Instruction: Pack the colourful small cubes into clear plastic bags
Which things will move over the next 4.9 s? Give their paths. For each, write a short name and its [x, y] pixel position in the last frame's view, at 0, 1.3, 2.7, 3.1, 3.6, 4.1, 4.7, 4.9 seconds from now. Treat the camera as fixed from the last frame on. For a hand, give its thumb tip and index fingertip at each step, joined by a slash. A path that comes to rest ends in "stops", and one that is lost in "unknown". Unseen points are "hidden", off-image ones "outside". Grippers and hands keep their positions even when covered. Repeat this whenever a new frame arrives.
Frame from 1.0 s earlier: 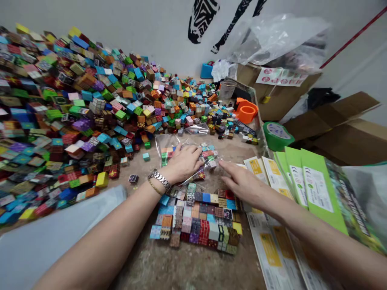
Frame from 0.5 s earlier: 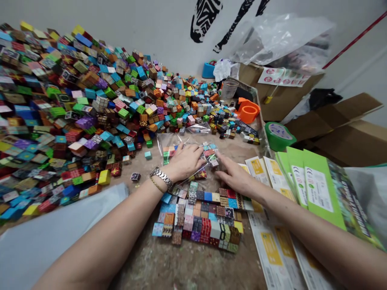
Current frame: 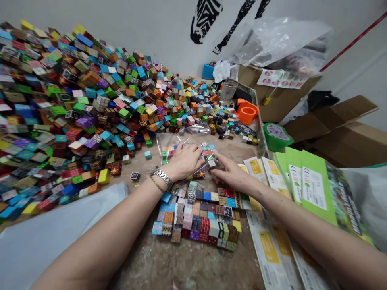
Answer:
right hand: [212, 170]/[206, 152] [203, 143]/[204, 148] [210, 147]/[203, 144] [218, 144]/[214, 141] [224, 166]/[220, 167] [229, 176]/[217, 170] [219, 171]/[206, 152] [216, 172]/[203, 151]

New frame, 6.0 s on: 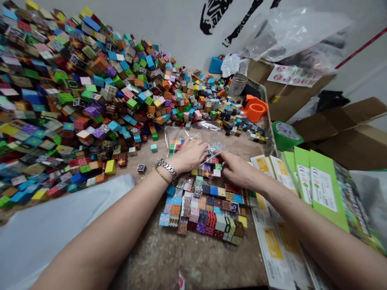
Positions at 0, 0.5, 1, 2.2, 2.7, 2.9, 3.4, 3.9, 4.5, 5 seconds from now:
right hand: [226, 168]/[211, 156] [225, 162]/[214, 157] [223, 160]/[214, 157] [227, 161]/[225, 155] [225, 161]/[220, 149] [224, 162]/[219, 148] [221, 162]/[218, 147] [222, 161]/[222, 144] [229, 166]/[229, 151] [230, 167]/[227, 156]

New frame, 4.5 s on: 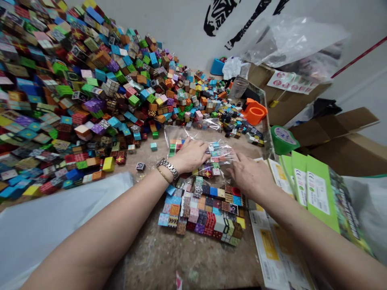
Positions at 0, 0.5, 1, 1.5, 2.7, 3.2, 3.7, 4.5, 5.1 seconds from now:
left hand: [211, 155]/[208, 150] [211, 154]/[209, 150] [212, 155]/[209, 151] [214, 158]/[210, 151] [195, 156]/[195, 144] [202, 160]/[201, 153] [201, 164]/[204, 153] [201, 165]/[204, 152] [203, 156]/[202, 155]
right hand: [229, 167]/[229, 153] [230, 168]/[227, 157] [233, 168]/[232, 169] [228, 154]/[233, 157] [228, 154]/[228, 163] [239, 156]/[234, 155] [237, 172]/[221, 158] [218, 139]/[219, 144] [243, 160]/[243, 164]

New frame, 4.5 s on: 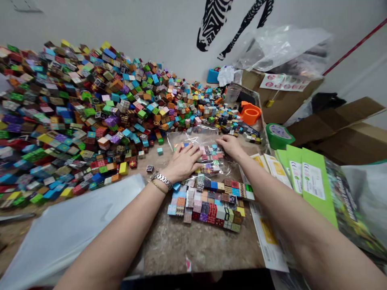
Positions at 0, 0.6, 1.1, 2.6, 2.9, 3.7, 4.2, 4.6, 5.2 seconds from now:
short strip of colourful cubes: [239, 188] [239, 188] [239, 188] [239, 188] [238, 187] [239, 188] [239, 187] [244, 183] [235, 175]
left hand: [202, 164]/[204, 153] [202, 155]/[202, 155] [215, 156]/[213, 153] [210, 155]/[214, 150] stops
right hand: [217, 140]/[217, 145] [238, 157]/[240, 161] [230, 170]/[223, 169] [226, 171]/[223, 174] [240, 192]/[233, 182] [246, 197]/[238, 182] [250, 194]/[242, 183] [253, 191]/[248, 178] [240, 178]/[241, 174]

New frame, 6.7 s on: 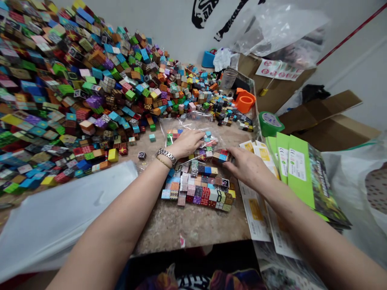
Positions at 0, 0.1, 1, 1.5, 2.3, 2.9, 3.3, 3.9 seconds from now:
short strip of colourful cubes: [219, 155] [218, 154] [215, 153] [219, 154] [228, 156] stops
right hand: [226, 161]/[223, 154] [224, 160]/[223, 154] [225, 158]/[224, 151] [232, 162]/[228, 151] [234, 153]/[230, 155] [235, 155]/[231, 155] [235, 155]/[231, 158] [231, 154]/[228, 154]

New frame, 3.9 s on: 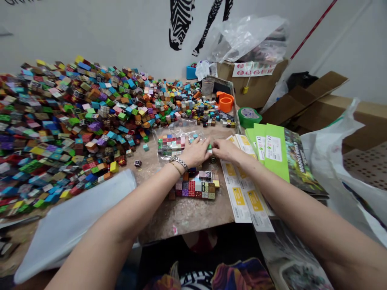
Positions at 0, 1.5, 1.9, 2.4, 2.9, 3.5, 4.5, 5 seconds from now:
clear plastic bag: [179, 139] [181, 141] [180, 140] [177, 134] [174, 128] [164, 118] [201, 98] [222, 120]
long block of colourful cubes: [178, 143] [182, 144] [181, 144] [179, 141] [176, 143] [167, 143] [163, 143] [163, 143]
short strip of colourful cubes: [208, 151] [192, 156] stops
right hand: [214, 150]/[213, 151] [204, 136]/[204, 140] [196, 134]/[201, 134] [200, 127]/[203, 127] [198, 122]/[201, 123] [193, 112]/[196, 113] [235, 96]/[236, 90] [242, 129]/[248, 116]

